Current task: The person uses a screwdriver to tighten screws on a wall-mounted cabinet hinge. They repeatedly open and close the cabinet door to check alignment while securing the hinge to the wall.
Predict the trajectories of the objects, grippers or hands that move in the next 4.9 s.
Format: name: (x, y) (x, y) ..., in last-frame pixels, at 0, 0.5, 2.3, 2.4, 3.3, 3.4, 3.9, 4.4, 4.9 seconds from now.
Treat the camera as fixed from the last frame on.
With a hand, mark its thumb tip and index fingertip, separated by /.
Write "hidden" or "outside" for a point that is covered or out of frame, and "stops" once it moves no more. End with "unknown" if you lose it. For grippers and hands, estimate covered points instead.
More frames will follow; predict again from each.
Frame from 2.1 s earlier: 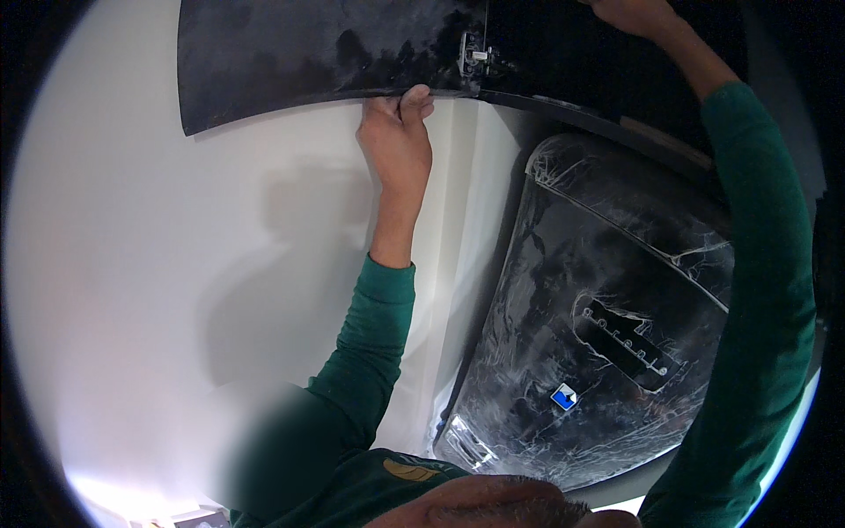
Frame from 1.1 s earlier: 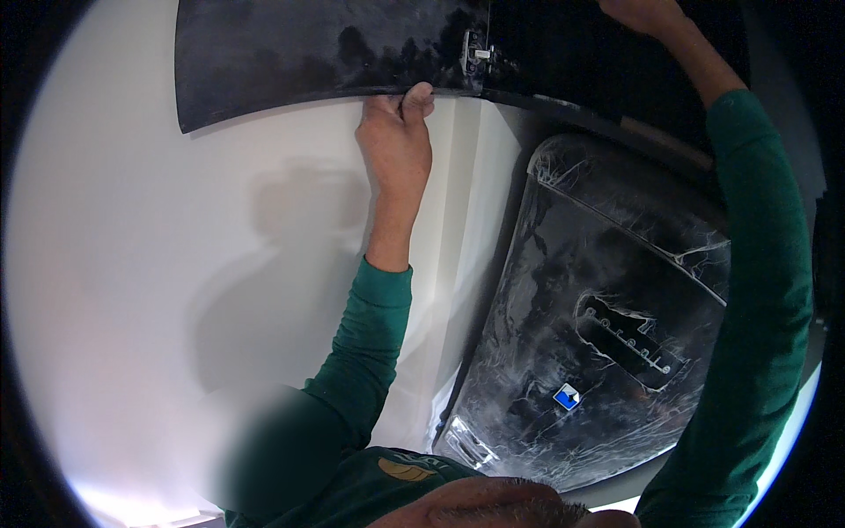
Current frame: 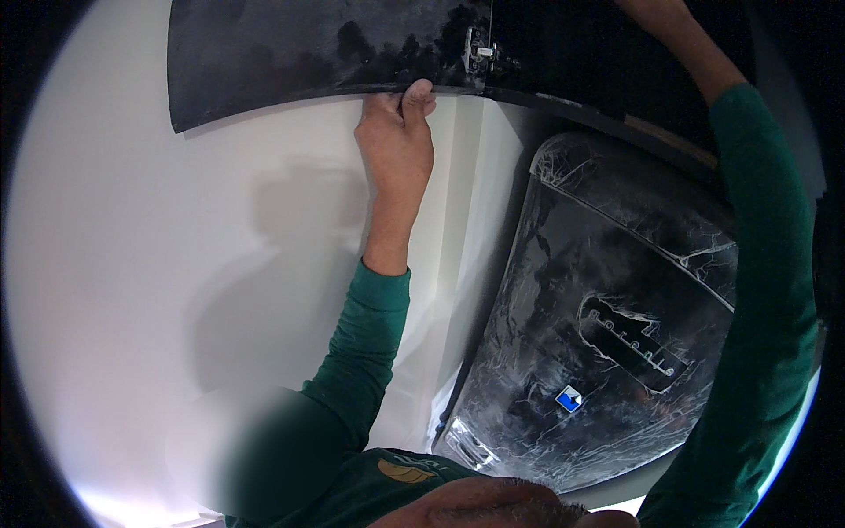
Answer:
black cabinet door: (327, 48) (324, 55) (371, 40) (616, 83) (717, 105) stops
black and yellow screwdriver: hidden hidden hidden hidden (716, 488) (704, 497) (670, 491) (635, 481) (640, 484)
left hand: (422, 86)/(415, 97) (414, 88)/(410, 93) (381, 142)/(387, 108) (536, 156)/(514, 106) (679, 243)/(661, 203) (675, 251)/(663, 225) (706, 182)/(698, 143) unknown

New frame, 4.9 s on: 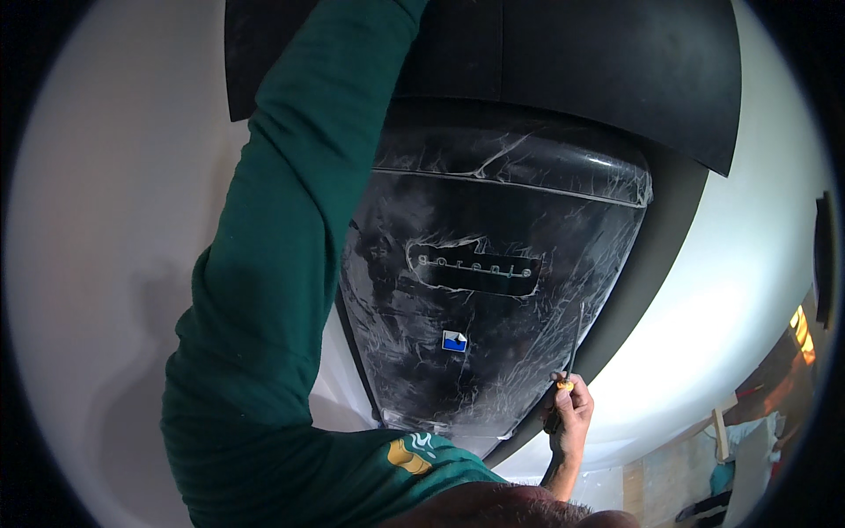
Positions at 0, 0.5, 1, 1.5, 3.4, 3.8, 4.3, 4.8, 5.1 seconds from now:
black and yellow screwdriver: (566, 379) (561, 372) (613, 340) (609, 338) (628, 359) (620, 353) (563, 332) (536, 325) (547, 340)
right hand: (562, 385)/(556, 379) (556, 380)/(550, 370) (590, 333)/(590, 324) (591, 329)/(586, 324) (614, 350)/(609, 347) (612, 340)/(599, 338) (573, 321)/(549, 322) (530, 310)/(520, 304) (538, 323)/(530, 317)

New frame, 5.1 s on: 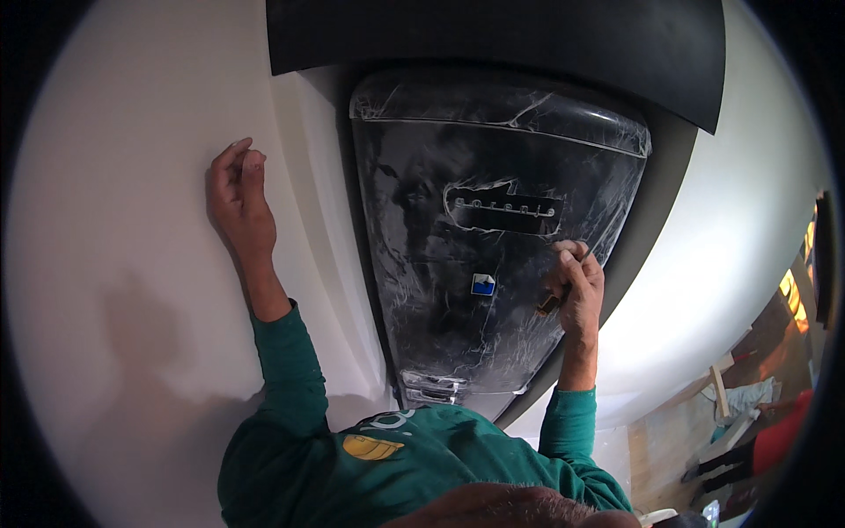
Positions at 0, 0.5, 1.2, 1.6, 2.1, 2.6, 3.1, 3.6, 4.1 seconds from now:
black and yellow screwdriver: (577, 267) (615, 294) (624, 304) (628, 323) (632, 329) (585, 361) (516, 374) (581, 215) outside
left hand: (252, 153)/(250, 143) (440, 82)/(430, 55) (480, 74)/(465, 38) (502, 69)/(492, 39) (475, 60)/(471, 37) (513, 308)/(514, 301) (465, 410)/(474, 405) (449, 389)/(456, 377) (382, 317)/(384, 299)
right hand: (569, 252)/(560, 248) (605, 281)/(597, 278) (611, 294)/(605, 292) (620, 312)/(614, 310) (624, 319)/(619, 318) (574, 357)/(569, 356) (502, 379)/(497, 381) (624, 186)/(614, 144) outside

